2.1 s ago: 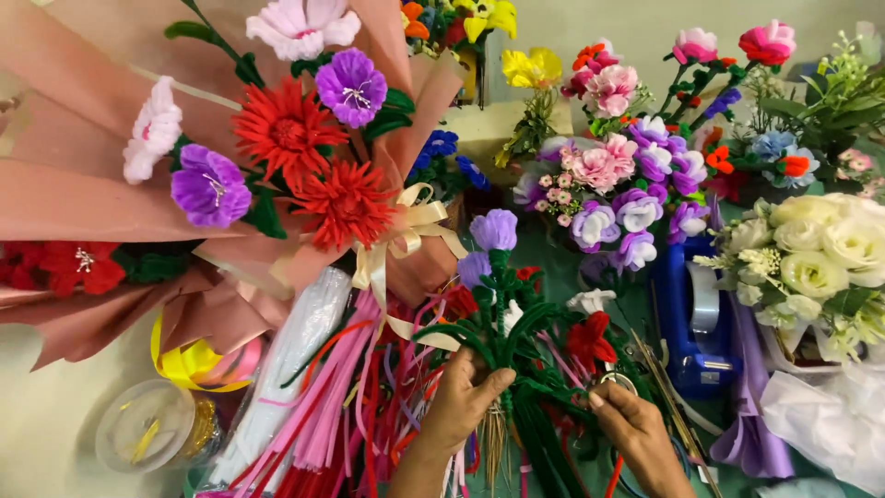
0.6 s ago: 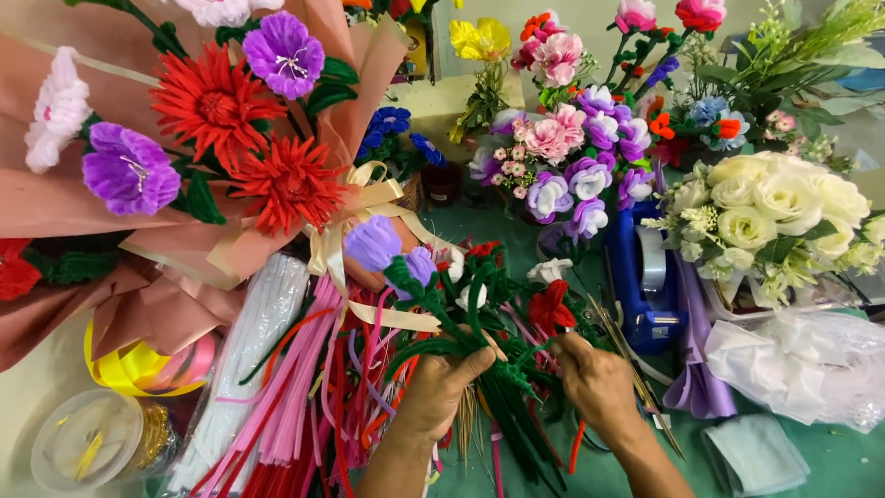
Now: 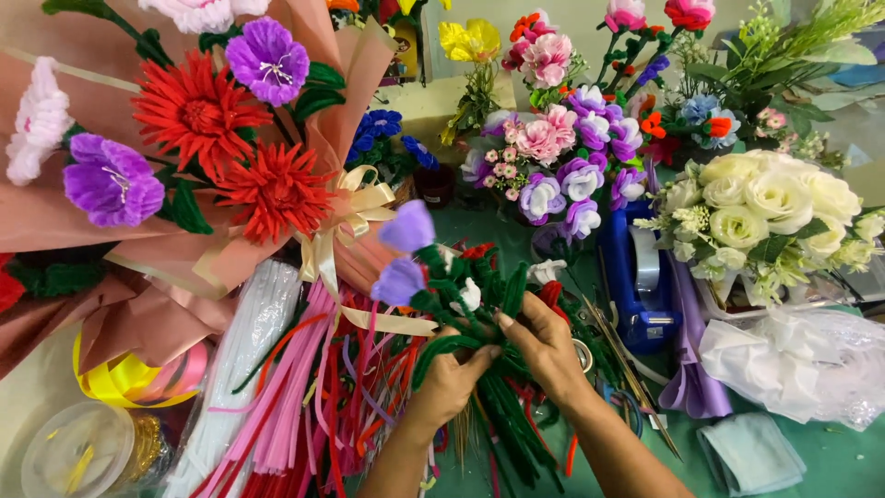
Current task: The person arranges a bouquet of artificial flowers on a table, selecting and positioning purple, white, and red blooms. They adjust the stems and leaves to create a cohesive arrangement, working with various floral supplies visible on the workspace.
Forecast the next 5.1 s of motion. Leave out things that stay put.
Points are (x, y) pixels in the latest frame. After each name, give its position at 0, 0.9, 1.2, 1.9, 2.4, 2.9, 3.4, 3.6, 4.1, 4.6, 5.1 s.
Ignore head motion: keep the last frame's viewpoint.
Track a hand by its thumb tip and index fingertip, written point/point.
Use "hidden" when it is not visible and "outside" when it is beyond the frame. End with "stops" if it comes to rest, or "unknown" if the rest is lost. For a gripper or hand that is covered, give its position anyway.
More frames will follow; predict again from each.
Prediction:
lavender pipe-cleaner tulip bunch with green stems and leaves: (449, 297) (485, 285) (480, 290) (480, 287) (496, 286) (492, 288) (486, 283) (482, 279) (497, 291) (468, 305) (483, 307)
left hand: (500, 347)/(499, 341) (489, 337)/(496, 329) (481, 334)/(472, 359) (492, 345)/(487, 364) (492, 341)/(497, 330) (496, 338)/(496, 325) (489, 331)/(493, 310) (490, 331)/(494, 314) (496, 340)/(493, 342) (478, 358)/(471, 343) (487, 364)/(469, 352)
right hand: (501, 318)/(494, 317) (495, 308)/(506, 322) (502, 303)/(507, 317) (502, 291)/(505, 305) (513, 297)/(505, 311) (522, 284)/(519, 293) (518, 280)/(508, 290) (509, 290)/(498, 293) (507, 343)/(503, 332) (492, 349)/(490, 353) (501, 352)/(499, 354)

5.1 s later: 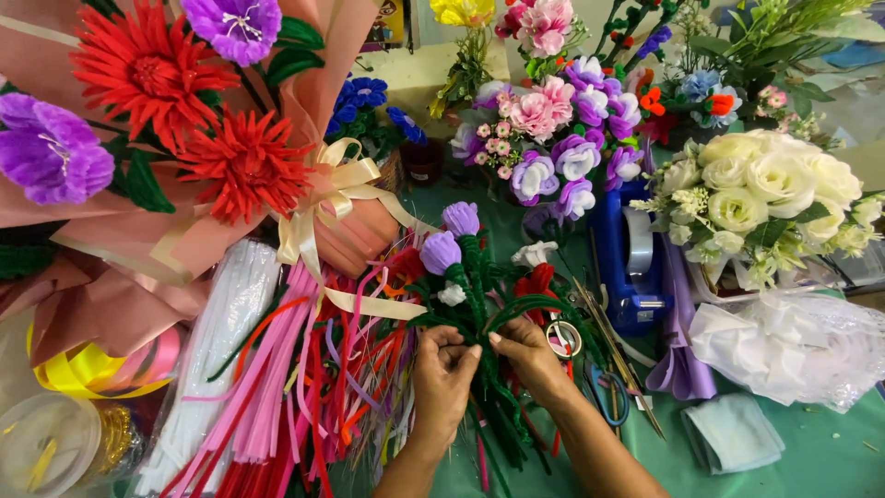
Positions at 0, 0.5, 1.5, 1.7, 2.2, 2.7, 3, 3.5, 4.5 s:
left hand: (475, 349)/(457, 337) (474, 351)/(438, 324) (488, 351)/(475, 352) (487, 351)/(470, 365) (490, 351)/(480, 330) (489, 342)/(493, 324) (493, 335)/(500, 348) (518, 323)/(519, 319) (518, 332)/(510, 325)
right hand: (489, 336)/(488, 338) (514, 332)/(506, 319) (473, 297)/(491, 306) (474, 290)/(491, 300) (475, 287)/(478, 294) (501, 376)/(512, 366) (526, 363)/(535, 380) (507, 383)/(520, 399) (536, 350)/(502, 363)

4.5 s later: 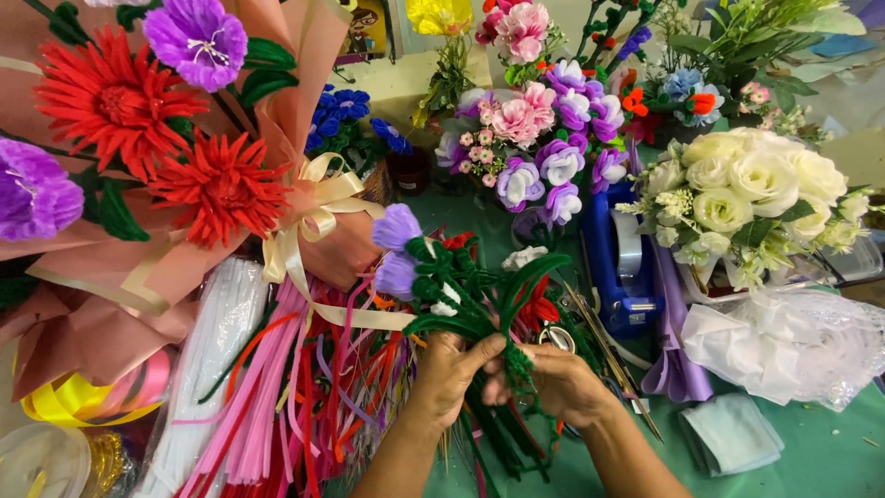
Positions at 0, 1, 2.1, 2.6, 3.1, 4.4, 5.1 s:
lavender pipe-cleaner tulip bunch with green stems and leaves: (463, 297) (447, 299) (444, 294) (449, 313) (438, 327) (451, 335) (446, 348)
left hand: (505, 338)/(498, 332) (488, 336)/(496, 330) (477, 340)/(482, 314) (477, 353)/(482, 338) (461, 375)/(457, 381) (478, 388)/(471, 382) (482, 387)/(489, 380)
right hand: (523, 357)/(491, 370) (510, 341)/(515, 353) (484, 350)/(477, 327) (494, 346)/(503, 357) (489, 389)/(476, 378) (493, 383)/(488, 374) (494, 405)/(489, 392)

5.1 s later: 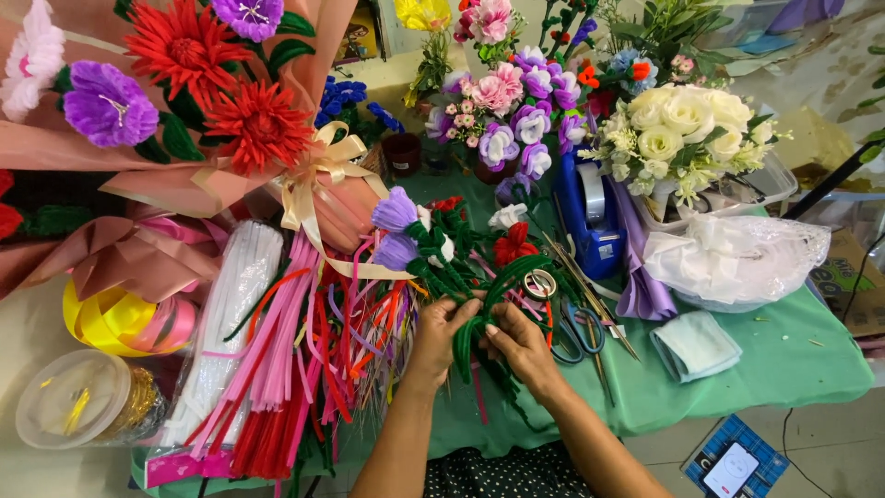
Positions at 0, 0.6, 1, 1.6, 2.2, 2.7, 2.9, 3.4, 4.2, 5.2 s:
lavender pipe-cleaner tulip bunch with green stems and leaves: (445, 277) (442, 278) (441, 282) (435, 280) (435, 278) (440, 266) (446, 257) (453, 244) (444, 256) (430, 265)
left hand: (479, 301)/(484, 299) (475, 303)/(485, 297) (479, 309)/(489, 305) (471, 302)/(478, 300) (471, 293)/(476, 290) (476, 284)/(476, 292) (480, 276)/(476, 284) (487, 264)/(487, 268) (475, 262)/(472, 264) (477, 271)/(470, 275)
right hand: (490, 327)/(485, 318) (498, 327)/(491, 332) (502, 315)/(500, 328) (507, 316)/(502, 330) (495, 318)/(500, 292) (487, 300)/(489, 300) (491, 298)/(493, 297) (493, 302)/(489, 288) (527, 271)/(524, 264) (490, 294)/(496, 291)

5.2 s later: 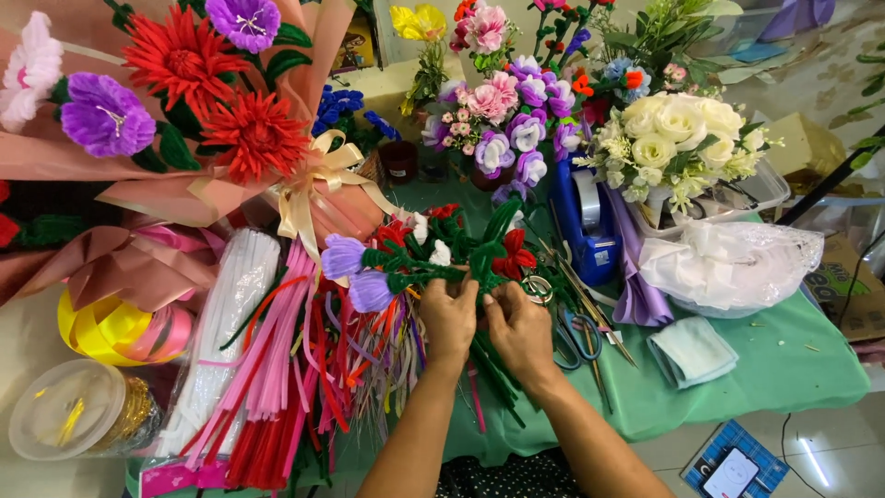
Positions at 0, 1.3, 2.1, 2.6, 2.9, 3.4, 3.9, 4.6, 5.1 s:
lavender pipe-cleaner tulip bunch with green stems and leaves: (426, 273) (436, 265) (436, 264) (437, 270) (433, 272) (439, 277) (429, 302) (417, 296) (433, 263)
left hand: (472, 279)/(466, 283) (485, 290)/(489, 276) (488, 295)/(485, 283) (489, 296)/(493, 307) (486, 297)/(491, 301) (484, 303)/(477, 322) (492, 295)/(487, 297) (479, 299)/(477, 291) (473, 293)/(476, 288)
right hand: (485, 302)/(491, 298) (516, 286)/(515, 294) (509, 294)/(515, 305) (513, 288)/(524, 306) (505, 294)/(509, 299) (499, 294)/(506, 294) (506, 277)/(510, 286) (507, 300)/(498, 314) (492, 313)/(493, 326)

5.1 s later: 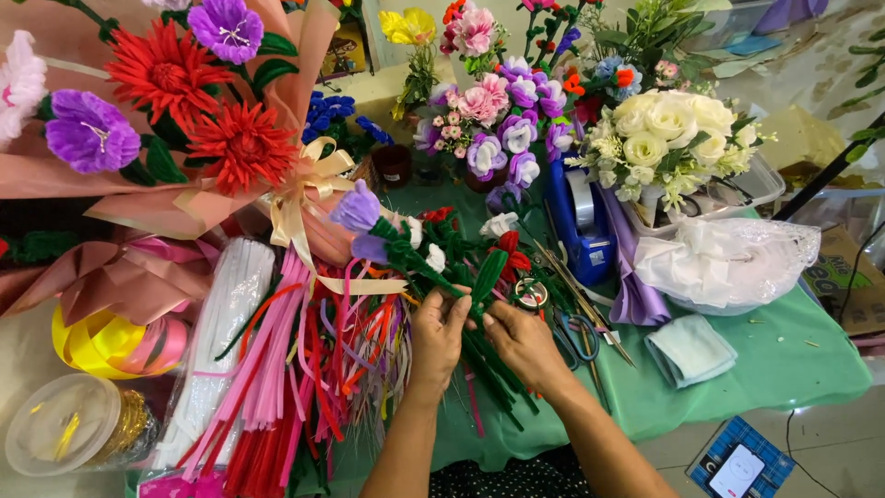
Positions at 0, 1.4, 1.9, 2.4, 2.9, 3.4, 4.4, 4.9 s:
lavender pipe-cleaner tulip bunch with green stems and leaves: (426, 268) (470, 260) (461, 262) (448, 259) (455, 252) (472, 248) stops
left hand: (467, 297)/(470, 292) (488, 310)/(487, 313) (478, 308)/(477, 310) (479, 311)/(478, 313) (478, 314)/(478, 313) (475, 309)/(473, 309) (460, 298)/(471, 304) (473, 301)/(478, 311)
right hand: (486, 317)/(489, 330) (483, 288)/(490, 298) (487, 282)/(488, 289) (468, 280)/(474, 286) (473, 260)/(477, 272) (489, 252)/(488, 259) (487, 276)/(485, 286) (489, 273)/(486, 282)

